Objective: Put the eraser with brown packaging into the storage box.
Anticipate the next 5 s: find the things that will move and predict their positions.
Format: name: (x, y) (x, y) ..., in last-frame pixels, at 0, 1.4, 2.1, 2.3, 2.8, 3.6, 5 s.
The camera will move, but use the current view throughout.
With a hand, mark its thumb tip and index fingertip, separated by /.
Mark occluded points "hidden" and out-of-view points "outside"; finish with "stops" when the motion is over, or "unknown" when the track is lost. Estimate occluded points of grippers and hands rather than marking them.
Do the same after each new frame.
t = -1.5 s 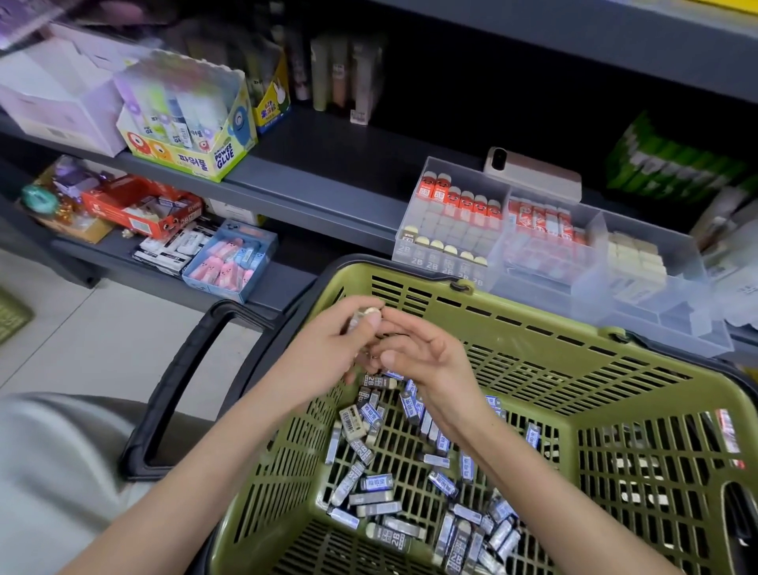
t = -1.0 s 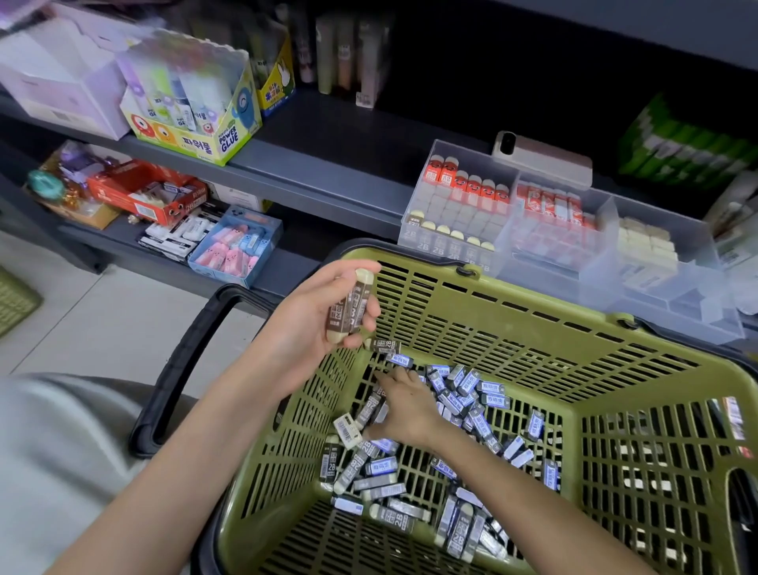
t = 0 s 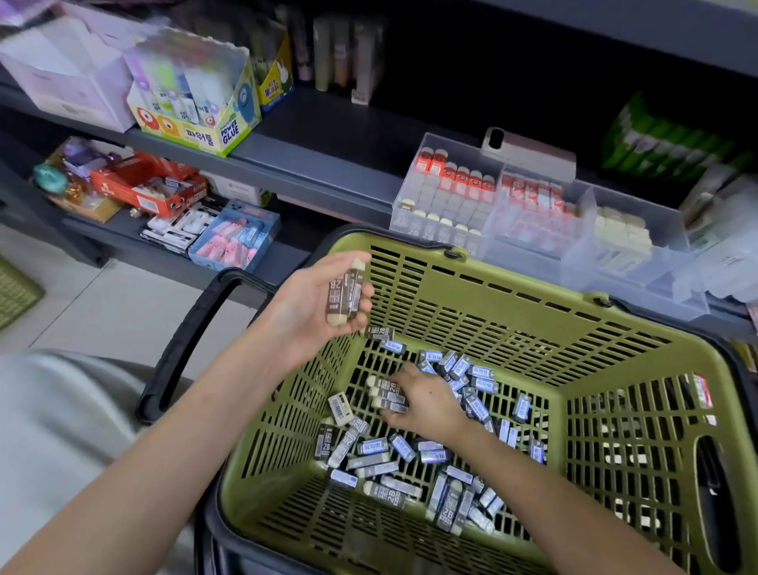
bunch of brown erasers: (388, 395) (372, 119) (364, 112) (373, 117) (374, 121) (354, 116) (351, 116)
brown 2B eraser: hidden (465, 194) (419, 213) (419, 205) stops
brown 2B eraser: hidden hidden hidden (385, 155) (433, 162) (433, 215) (433, 215)
brown 2B eraser: hidden hidden hidden hidden hidden (375, 166) (449, 218)
left hand: (360, 260)/(379, 260) (378, 147)/(370, 139) (384, 153)/(375, 144) (400, 153)/(398, 142) (398, 161)/(395, 151) (379, 149)/(381, 162) (374, 154)/(369, 171)
right hand: (380, 405)/(390, 373) (451, 191)/(469, 200) (421, 219)/(419, 214) (418, 154)/(409, 164) (436, 157)/(433, 174) (410, 154)/(405, 154) (448, 209)/(444, 201)

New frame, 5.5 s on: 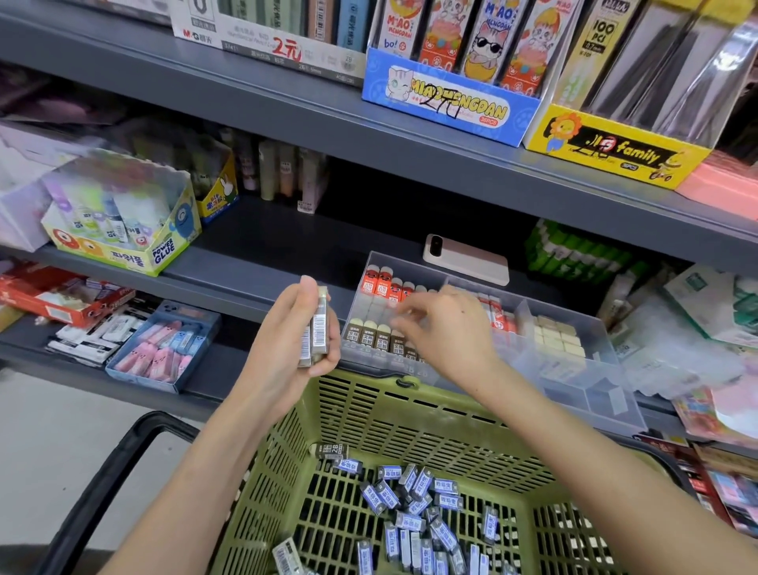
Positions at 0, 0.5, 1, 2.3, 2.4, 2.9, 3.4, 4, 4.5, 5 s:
brown 2B eraser: hidden hidden hidden (333, 334) (331, 328) (334, 306) (351, 308) (373, 311) (355, 328) (355, 329)
brown 2B eraser: (320, 322) (389, 301) (412, 344) (410, 348) (410, 348) (410, 348) (410, 348) (410, 348) hidden hidden
brown 2B eraser: hidden hidden hidden (384, 312) (423, 311) (428, 344) (425, 351) stops
left hand: (315, 276)/(331, 301) (317, 280)/(337, 303) (313, 279)/(332, 302) (331, 301)/(356, 304) (331, 311)/(348, 298) (341, 295)/(346, 286) (341, 301)/(341, 289) (339, 315)/(345, 296) (343, 325)/(352, 302) (301, 377)/(312, 347)
right hand: (388, 312)/(389, 305) (379, 292)/(396, 285) (394, 338)/(409, 330) (381, 305)/(395, 286) (415, 300)/(432, 279) (413, 332)/(424, 324) (404, 323)/(421, 329) (377, 296)/(375, 292) (365, 320)/(357, 330) (354, 469)/(360, 442)

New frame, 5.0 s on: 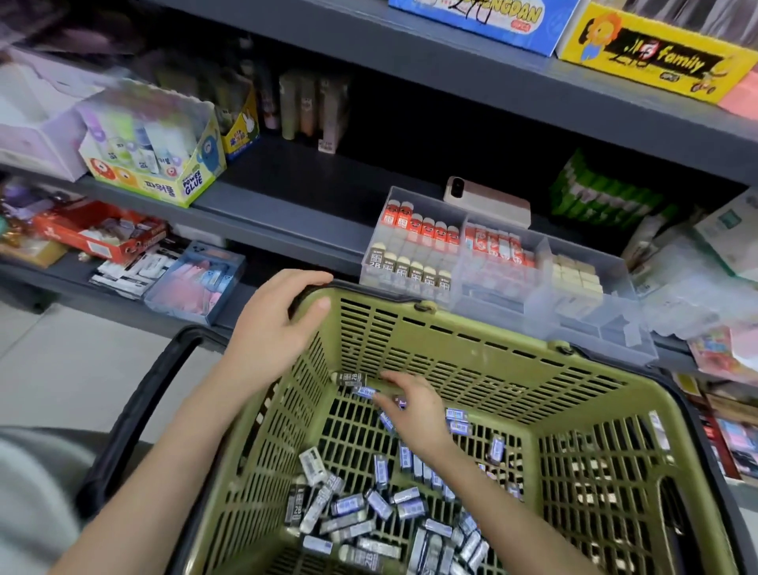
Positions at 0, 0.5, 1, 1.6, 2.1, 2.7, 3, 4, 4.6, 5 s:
brown 2B eraser: (348, 379) (346, 381) (354, 391) (322, 402) (296, 393) (298, 398) (307, 429) hidden hidden hidden
bunch of brown erasers: hidden hidden hidden hidden (334, 486) (323, 468) (344, 458) (350, 435) (358, 459) (408, 473)
left hand: (325, 297)/(335, 272) (313, 323)/(322, 297) (312, 327)/(321, 306) (320, 358)/(338, 345) (307, 350)/(334, 348) (312, 353)/(340, 353) (339, 386)/(349, 387) (387, 398)/(385, 392) (415, 418)/(392, 423) (451, 472)/(448, 455)
right hand: (371, 392)/(378, 370) (357, 397)/(358, 394) (363, 398)/(363, 396) (314, 456)/(321, 445) (320, 506)/(344, 481) (319, 478)/(313, 457) (351, 433)/(343, 421) (370, 549)/(382, 533) (404, 465)/(408, 488) (460, 488)/(442, 437)

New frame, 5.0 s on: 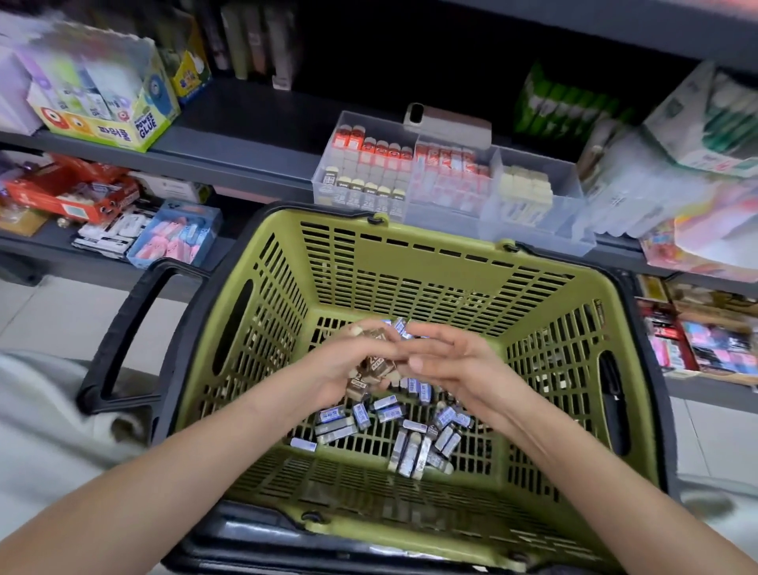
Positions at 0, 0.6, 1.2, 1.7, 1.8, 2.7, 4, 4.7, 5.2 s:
bunch of brown erasers: (371, 365) (370, 366) (389, 322) (380, 263) (377, 253) (272, 171) (280, 183) (286, 183) (284, 188)
brown 2B eraser: hidden hidden (441, 283) (432, 236) (427, 230) (361, 172) (336, 170) stops
brown 2B eraser: hidden hidden (431, 286) (416, 232) (412, 224) (282, 119) (364, 183) (359, 182) (355, 181)
brown 2B eraser: hidden hidden hidden hidden hidden hidden hidden (295, 159) (378, 180)
left hand: (409, 361)/(405, 348) (405, 356)/(400, 346) (427, 307)/(423, 293) (412, 246)/(415, 243) (407, 237)/(412, 234) (284, 140)/(289, 134) (289, 144)/(300, 146) (283, 127)/(299, 150) (282, 132)/(300, 152)
right hand: (411, 366)/(400, 333) (404, 445)/(416, 433) (416, 279)/(426, 266) (423, 235)/(424, 212) (421, 222)/(421, 211) (360, 177)/(365, 154) (362, 167)/(372, 155) (299, 188)/(302, 178) (384, 172)/(383, 166)

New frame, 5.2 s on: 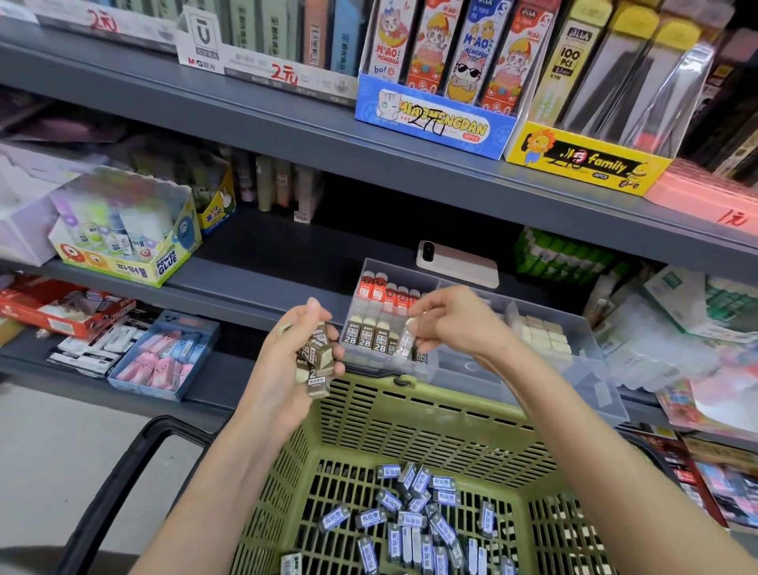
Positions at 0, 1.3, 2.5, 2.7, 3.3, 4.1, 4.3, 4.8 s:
bunch of brown erasers: (315, 359) (313, 361) (320, 364) (328, 370) (319, 358) hidden hidden hidden
brown 2B eraser: hidden (415, 313) (409, 345) (409, 345) (409, 347) hidden hidden hidden
brown 2B eraser: hidden hidden (347, 337) (360, 353) (419, 334) hidden hidden hidden
brown 2B eraser: hidden hidden hidden hidden (327, 364) (333, 360) (354, 334) (354, 326)
brown 2B eraser: hidden hidden hidden hidden hidden (304, 349) (298, 347) (288, 347)
left hand: (320, 305)/(334, 320) (316, 322)/(338, 322) (343, 319)/(345, 327) (360, 330)/(358, 342) (326, 322)/(337, 316) (328, 323)/(330, 299) (318, 314)/(326, 299) (288, 317)/(299, 301)
right hand: (410, 328)/(408, 320) (410, 307)/(410, 290) (399, 311)/(396, 305) (357, 326)/(353, 328) (402, 315)/(405, 312) (323, 345)/(330, 343) (345, 333)/(351, 316) (359, 320)/(361, 328)

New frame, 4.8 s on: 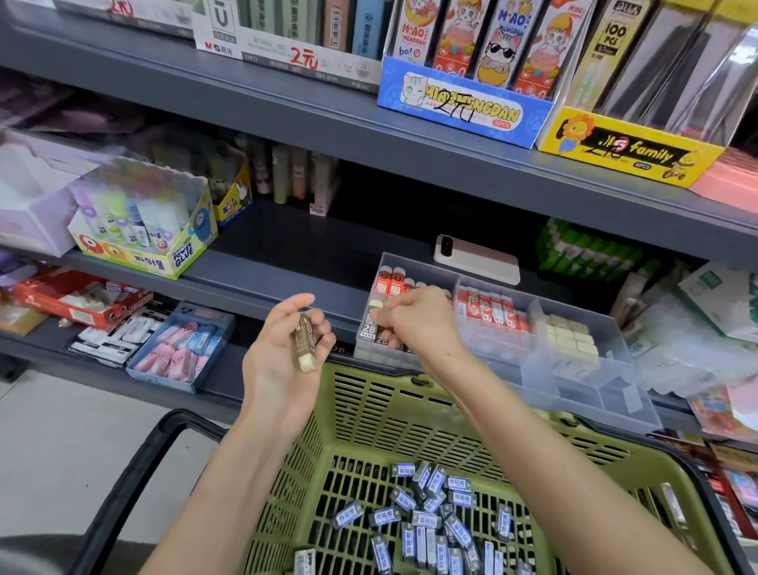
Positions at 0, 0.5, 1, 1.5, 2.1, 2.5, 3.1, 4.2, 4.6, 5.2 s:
brown 2B eraser: (304, 343) (324, 330) (424, 309) (386, 325) stops
pair of brown erasers: hidden hidden hidden hidden outside outside (353, 562) outside outside outside
brown 2B eraser: hidden hidden hidden hidden outside outside outside outside (313, 565) hidden
cream eraser with barcode: (304, 562) (304, 562) (304, 562) (304, 562) (304, 562) (304, 562) (304, 562) (304, 562) (304, 562) (337, 534)
left hand: (304, 312)/(316, 296) (317, 303)/(327, 279) (347, 330)/(356, 304) (363, 346)/(369, 319) (354, 377)/(364, 327) (285, 497)/(303, 439) (343, 527)/(339, 454) (305, 481)/(315, 466) (346, 504)/(344, 496) (352, 513)/(334, 516)
right hand: (376, 316)/(378, 325) (316, 347)/(330, 354) (414, 294)/(422, 313) (381, 311)/(383, 311) (422, 499)/(419, 497) outside (358, 562)/(361, 548) outside/(291, 559) (316, 548)/(311, 500) (320, 561)/(331, 514)

